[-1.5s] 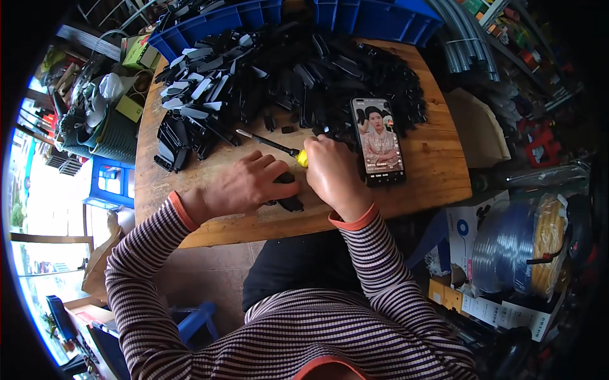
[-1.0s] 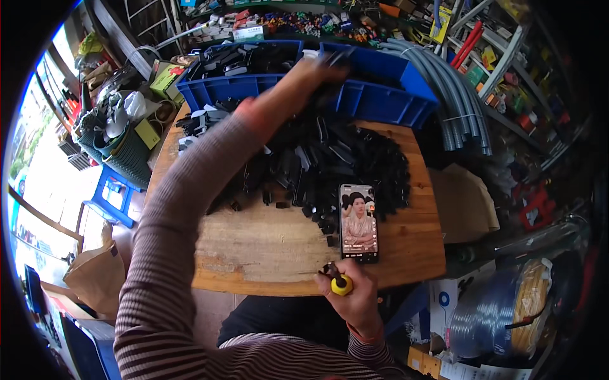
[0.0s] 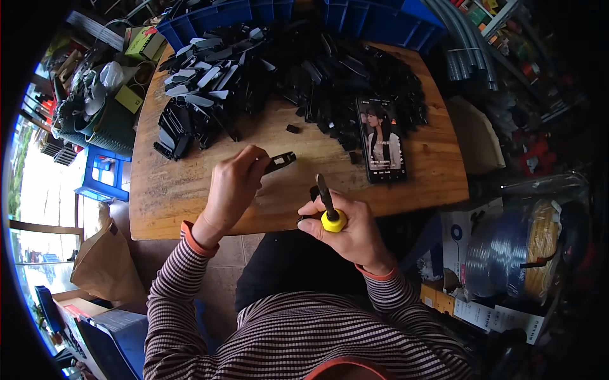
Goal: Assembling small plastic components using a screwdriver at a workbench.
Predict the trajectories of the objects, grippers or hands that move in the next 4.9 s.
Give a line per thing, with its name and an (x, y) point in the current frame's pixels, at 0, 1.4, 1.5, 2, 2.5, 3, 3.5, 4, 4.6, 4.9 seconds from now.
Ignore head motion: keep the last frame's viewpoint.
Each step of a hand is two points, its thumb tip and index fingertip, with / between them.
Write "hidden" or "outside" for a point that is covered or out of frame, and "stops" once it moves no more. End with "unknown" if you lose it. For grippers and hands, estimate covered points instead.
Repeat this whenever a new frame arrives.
yellow and black screwdriver: (332, 218) (310, 161) (304, 166) (310, 109) (300, 123) (333, 157) (313, 146) (303, 159) (301, 99) (298, 113)
black plastic part: (277, 163) (295, 171) (294, 167) (294, 168) (264, 166) (274, 161) (278, 204) (289, 212) (295, 192) (252, 143)
left hand: (267, 164)/(265, 161) (290, 211)/(303, 191) (291, 213)/(304, 192) (288, 213)/(305, 188) (253, 170)/(267, 154) (280, 176)/(290, 155) (276, 198)/(289, 173) (282, 210)/(290, 190) (289, 189)/(303, 175) (255, 149)/(251, 133)
right hand: (300, 226)/(306, 214) (307, 160)/(301, 150) (305, 160)/(301, 150) (280, 111)/(288, 128) (303, 127)/(303, 120) (302, 161)/(306, 149) (300, 147)/(303, 140) (298, 153)/(295, 146) (300, 93)/(306, 100) (305, 111)/(306, 109)

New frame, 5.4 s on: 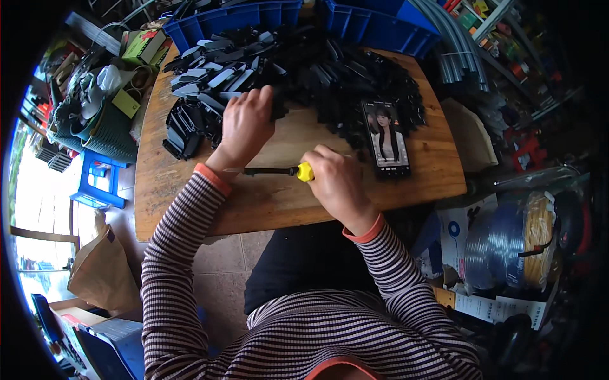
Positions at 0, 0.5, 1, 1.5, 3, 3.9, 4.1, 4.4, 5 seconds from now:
yellow and black screwdriver: (304, 172) (333, 165) (333, 156) hidden (326, 150) (313, 160) (312, 158) (330, 104) (323, 125)
black plastic part: (271, 155) (278, 167) (283, 177) (300, 195) (296, 172) (315, 208) (315, 208) (312, 204) (293, 176)
black plastic part: hidden (293, 171) (305, 188) (314, 173) (308, 167) (310, 161) (310, 160) (311, 157) hidden
left hand: (266, 113)/(267, 98) (280, 174)/(272, 164) (289, 188)/(283, 172) (303, 198)/(303, 181) (299, 180)/(292, 164) (304, 216)/(313, 189) (306, 212)/(311, 188) (306, 205)/(311, 186) (280, 178)/(295, 164)
right hand: (309, 168)/(309, 161) (319, 165)/(320, 156) (316, 157)/(319, 149) unknown

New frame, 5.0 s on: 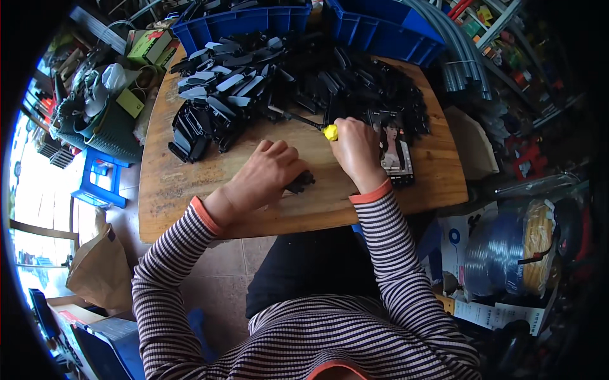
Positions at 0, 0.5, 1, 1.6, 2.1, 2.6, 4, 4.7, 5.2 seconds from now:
yellow and black screwdriver: (330, 132) (351, 215) (378, 205) (358, 144) (322, 141) (315, 151) (275, 170) (292, 221) (321, 211)
black plastic part: (300, 181) (301, 180) (303, 179) (321, 199) (310, 198) (309, 197) outside hidden hidden
black plastic part: hidden hidden (300, 162) (305, 152) (304, 153) (304, 150) hidden hidden hidden
left hand: (286, 184)/(302, 171) (325, 128)/(341, 112) (290, 164)/(309, 159) (310, 186)/(320, 176) (301, 192)/(311, 180) (303, 193)/(311, 181) outside (290, 112)/(302, 102) (290, 173)/(294, 154)
right hand: (337, 137)/(339, 131) (342, 215)/(347, 205) (353, 206)/(359, 198) (335, 143)/(336, 138) (315, 142)/(311, 133) (317, 148)/(310, 140) (284, 166)/(283, 158) (292, 217)/(289, 208) (309, 210)/(307, 202)

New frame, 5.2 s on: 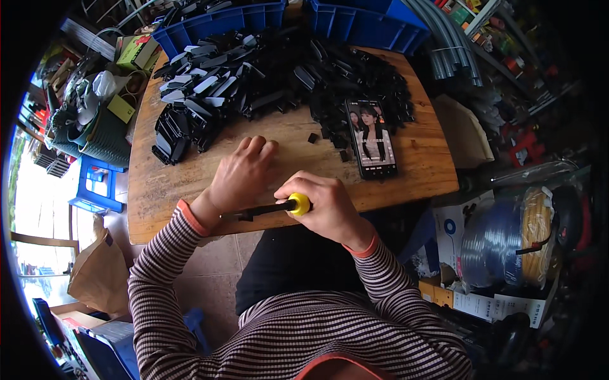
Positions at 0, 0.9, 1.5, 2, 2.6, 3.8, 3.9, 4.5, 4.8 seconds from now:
yellow and black screwdriver: (297, 204) (310, 140) (333, 87) (320, 135) (322, 155) (354, 127) (352, 137) (333, 155) (332, 159)
black plastic part: hidden (282, 154) (288, 154) (281, 143) hidden (284, 188) (287, 185) (292, 180) (294, 178)
left hand: (269, 168)/(271, 149) (273, 192)/(288, 173) (279, 194)/(289, 178) (274, 150)/(284, 137) (268, 149)/(273, 136) (286, 181)/(297, 168) (286, 177)/(297, 166) (235, 112)/(239, 96) (269, 176)/(279, 159)
right hand: (285, 205)/(282, 196) (296, 142)/(300, 135) (279, 113)/(288, 114) (315, 136)/(324, 132) (308, 157)/(316, 150) (336, 122)/(342, 122) (337, 134)/(346, 133) (332, 162)/(336, 153) (321, 165)/(326, 154)

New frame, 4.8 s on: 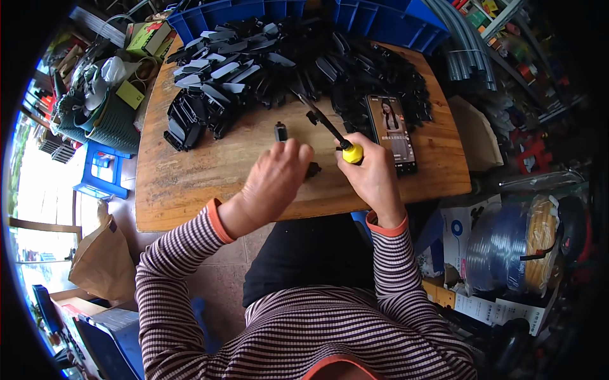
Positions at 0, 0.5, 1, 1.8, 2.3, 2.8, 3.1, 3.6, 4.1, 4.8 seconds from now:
yellow and black screwdriver: (351, 152) (349, 180) (340, 130) (338, 119) (321, 127) (332, 92) (362, 83) (319, 127) (280, 164) (337, 186)
black plastic part: (311, 170) (288, 141) (295, 154) (309, 178) (311, 181) (308, 181) (307, 179) (282, 157) hidden hidden
black plastic part: (281, 133) (294, 155) (291, 141) (300, 135) (299, 137) (297, 140) (299, 140) hidden hidden hidden
left hand: (286, 166)/(297, 149) (283, 139)/(298, 131) (268, 153)/(277, 135) (296, 177)/(303, 161) (296, 181)/(303, 165) (295, 180)/(300, 165) (294, 177)/(301, 163) (276, 165)/(290, 145) outside (301, 131)/(308, 113)
right hand: (340, 157)/(344, 147) (330, 184)/(335, 175) (320, 132)/(324, 127) (316, 126)/(321, 121) (308, 125)/(313, 119) (299, 95)/(309, 91) (330, 70)/(332, 77) (323, 131)/(328, 127) (286, 159)/(288, 152) (323, 193)/(326, 176)

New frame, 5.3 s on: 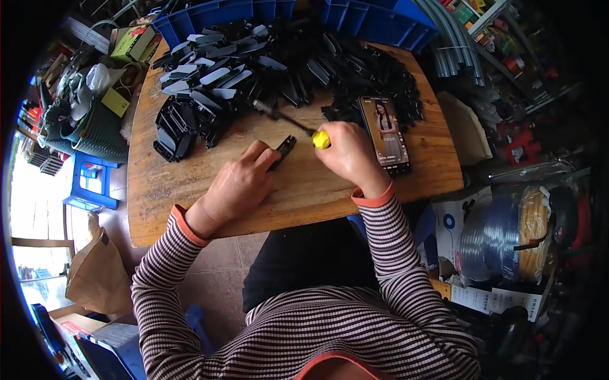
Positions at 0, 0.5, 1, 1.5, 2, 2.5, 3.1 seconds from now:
yellow and black screwdriver: (321, 139) (333, 132) (308, 148) (359, 91) (338, 112) (326, 119) (324, 122)
black plastic part: (283, 151) (299, 146) (302, 148) (306, 149) (309, 172) (294, 158) (277, 143)
left hand: (273, 176)/(278, 154) (289, 188)/(311, 169) (291, 190)/(310, 174) (291, 188)/(313, 168) (308, 166)/(320, 156) (272, 97)/(287, 84) (268, 129)/(287, 118)
right hand: (318, 149)/(322, 140) (317, 133)/(321, 129) (312, 144)/(311, 136) (332, 71)/(332, 85) (330, 111)/(335, 108) (327, 121)/(329, 114) (324, 133)/(327, 124)

